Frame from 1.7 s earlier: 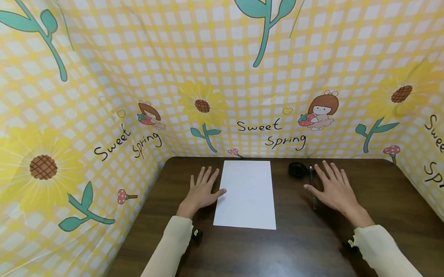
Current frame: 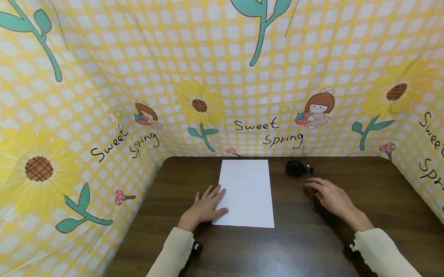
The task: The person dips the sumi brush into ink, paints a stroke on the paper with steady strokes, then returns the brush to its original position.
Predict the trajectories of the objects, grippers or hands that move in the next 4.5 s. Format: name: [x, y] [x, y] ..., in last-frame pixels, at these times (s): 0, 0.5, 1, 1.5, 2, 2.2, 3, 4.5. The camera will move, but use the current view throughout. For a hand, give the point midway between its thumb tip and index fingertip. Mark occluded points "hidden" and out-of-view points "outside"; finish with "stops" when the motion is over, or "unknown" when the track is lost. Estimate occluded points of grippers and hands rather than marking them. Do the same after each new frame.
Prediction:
slim sumi ink brush: [310, 187] [310, 187] [310, 187] [309, 187] [309, 188] [308, 188] [307, 175] [309, 163]
right hand: [302, 189] [301, 191] [300, 192] [300, 193] [300, 193] [299, 193] [297, 181] [299, 164]

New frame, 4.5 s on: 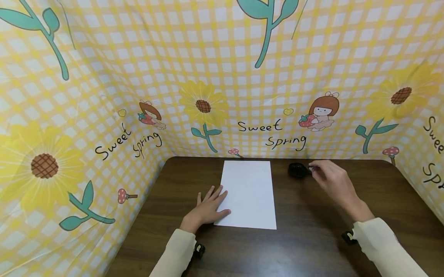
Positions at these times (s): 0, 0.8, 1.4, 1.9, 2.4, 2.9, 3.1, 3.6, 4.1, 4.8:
right hand: [301, 167] [306, 163] [306, 164] [307, 165] [308, 162] [309, 162] stops

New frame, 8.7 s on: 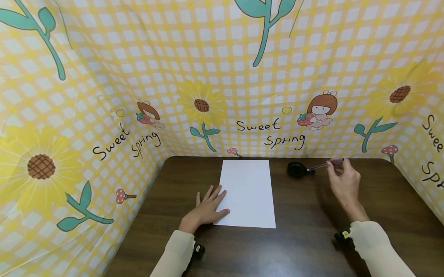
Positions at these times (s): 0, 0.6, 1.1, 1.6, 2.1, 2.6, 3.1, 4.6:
slim sumi ink brush: [325, 165] [328, 165] [328, 162] [324, 165] [326, 165] [327, 166] [330, 164] [303, 161]
right hand: [322, 161] [323, 161] [323, 158] [320, 161] [322, 162] [323, 162] [325, 160] [297, 158]

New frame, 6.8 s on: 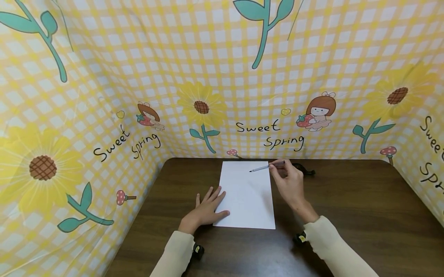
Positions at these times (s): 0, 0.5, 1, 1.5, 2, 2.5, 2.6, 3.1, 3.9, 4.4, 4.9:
slim sumi ink brush: [268, 166] [263, 167] [257, 168] [253, 170] [249, 172] [245, 175] [244, 176] [242, 179] [241, 182] stops
right hand: [263, 164] [259, 165] [252, 166] [248, 168] [243, 170] [239, 172] [238, 173] [236, 176] [236, 180] stops

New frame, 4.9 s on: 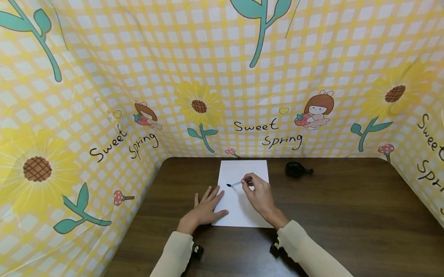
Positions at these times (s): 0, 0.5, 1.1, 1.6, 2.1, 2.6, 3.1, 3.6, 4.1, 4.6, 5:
slim sumi ink brush: [241, 182] [244, 182] [247, 182] [250, 181] [254, 182] [256, 182] [259, 182] [262, 181] [264, 181] [267, 181] [269, 181]
right hand: [235, 180] [238, 180] [241, 180] [245, 179] [248, 179] [250, 179] [253, 179] [256, 179] [259, 179] [262, 179] [264, 178]

